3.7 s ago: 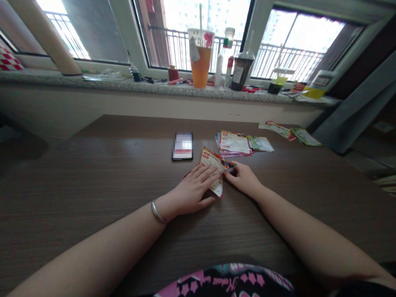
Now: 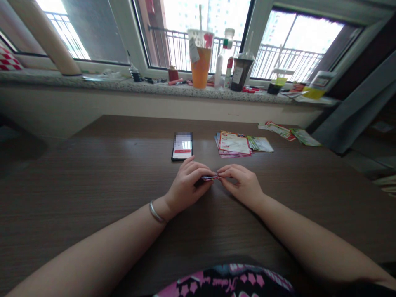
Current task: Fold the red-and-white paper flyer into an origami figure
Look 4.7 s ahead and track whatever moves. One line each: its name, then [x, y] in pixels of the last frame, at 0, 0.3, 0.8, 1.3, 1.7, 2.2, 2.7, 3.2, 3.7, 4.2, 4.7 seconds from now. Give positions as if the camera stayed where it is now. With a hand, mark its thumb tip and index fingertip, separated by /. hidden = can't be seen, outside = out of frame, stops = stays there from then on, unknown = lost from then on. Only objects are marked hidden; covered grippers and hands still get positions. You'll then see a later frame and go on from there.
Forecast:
red-and-white folded paper flyer: [210, 177] [209, 171] [208, 168] [210, 170] [212, 171] stops
left hand: [211, 181]/[214, 177] [210, 177]/[212, 176] [210, 177]/[214, 178] [209, 177]/[212, 178] [207, 176]/[212, 178] [213, 182]/[216, 182] [212, 180]/[214, 180] [213, 181]/[213, 181] [211, 180]/[211, 182] [212, 181]/[211, 184] [211, 181]/[210, 185]

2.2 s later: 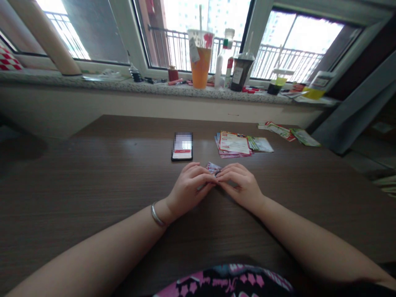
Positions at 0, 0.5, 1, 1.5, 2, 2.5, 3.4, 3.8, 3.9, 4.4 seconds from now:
left hand: [213, 183]/[216, 183] [212, 181]/[214, 181] [213, 182]/[213, 181] [211, 181]/[211, 183] [212, 182]/[211, 185] [211, 182]/[210, 186] [206, 175]/[209, 173] [205, 172]/[205, 172] [206, 173]/[207, 174] [206, 178]/[209, 179]
right hand: [219, 182]/[217, 184] [220, 181]/[218, 183] [219, 181]/[217, 183] [219, 182]/[216, 182] [218, 183]/[216, 183] [222, 180]/[219, 181] [224, 176]/[222, 177] [226, 175]/[224, 176] [226, 175]/[225, 176] [222, 182]/[220, 179]

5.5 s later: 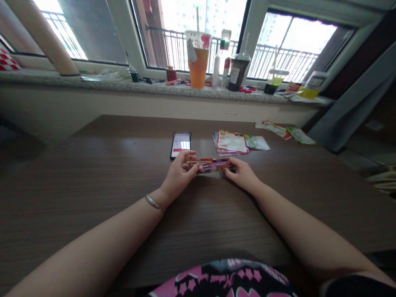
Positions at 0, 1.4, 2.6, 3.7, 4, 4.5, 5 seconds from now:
left hand: [199, 165]/[195, 154] [207, 171]/[210, 159] [200, 169]/[211, 163] [206, 180]/[211, 170] [207, 180]/[211, 170] [208, 178]/[207, 168] [207, 177]/[201, 159]
right hand: [225, 170]/[223, 169] [225, 161]/[224, 161] [229, 169]/[225, 155] [222, 173]/[223, 167] [228, 176]/[222, 168] [224, 173]/[221, 169] [225, 170]/[221, 169]

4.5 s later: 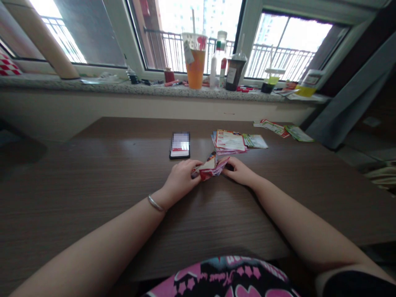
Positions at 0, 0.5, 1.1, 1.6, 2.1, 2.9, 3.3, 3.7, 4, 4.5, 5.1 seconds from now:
red-and-white folded paper flyer: [211, 167] [208, 166] [212, 157] [211, 158] [211, 156] [211, 162] [211, 163] [211, 160] [210, 158] [211, 168] [214, 169]
left hand: [204, 175]/[203, 166] [203, 174]/[197, 157] [201, 168]/[198, 158] [201, 165]/[199, 163] [199, 163]/[198, 166] [201, 166]/[201, 166] [201, 168]/[204, 167] [200, 165]/[200, 165] [198, 163]/[198, 165] [198, 164]/[198, 159] [211, 185]/[217, 180]
right hand: [220, 170]/[216, 167] [220, 167]/[217, 167] [221, 160]/[220, 160] [218, 165]/[217, 163] [219, 164]/[220, 165] [222, 165]/[221, 165] [222, 166]/[221, 167] [221, 165]/[221, 166] [225, 163]/[228, 157] [220, 167]/[222, 166] [223, 165]/[227, 167]

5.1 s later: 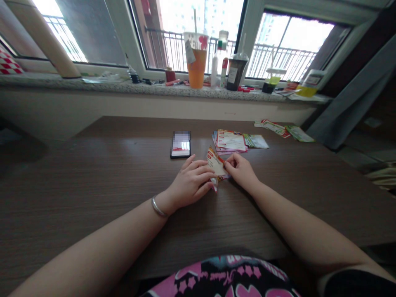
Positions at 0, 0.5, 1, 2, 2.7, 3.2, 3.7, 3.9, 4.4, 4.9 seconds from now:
red-and-white folded paper flyer: [215, 168] [212, 168] [209, 167] [208, 167] [209, 167] [209, 169] [207, 170] stops
left hand: [212, 184]/[218, 179] [210, 188]/[216, 180] [212, 194]/[217, 177] [210, 187]/[213, 175] [210, 184]/[212, 182] [209, 184]/[207, 172] [211, 193]/[205, 153] [211, 192]/[205, 154] [208, 180]/[207, 153] [208, 175]/[208, 163]
right hand: [224, 164]/[228, 166] [224, 163]/[224, 162] [220, 163]/[218, 167] [221, 174]/[215, 170] [218, 175]/[215, 173] [218, 173]/[214, 173] [216, 174]/[211, 175] [216, 175]/[211, 175] [217, 171]/[216, 171] [216, 173]/[213, 171]

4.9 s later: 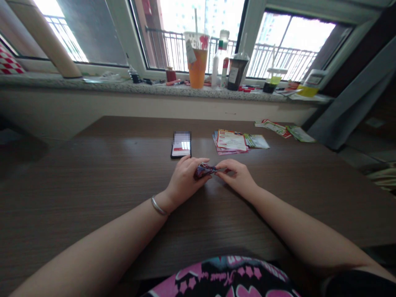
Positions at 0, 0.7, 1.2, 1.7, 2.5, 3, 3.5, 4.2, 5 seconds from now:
left hand: [209, 175]/[208, 163] [212, 177]/[209, 170] [208, 173]/[208, 170] [206, 171]/[209, 167] [209, 174]/[211, 172] [209, 176]/[211, 175] [208, 174]/[209, 175] [209, 176]/[210, 179] [207, 174]/[206, 177]

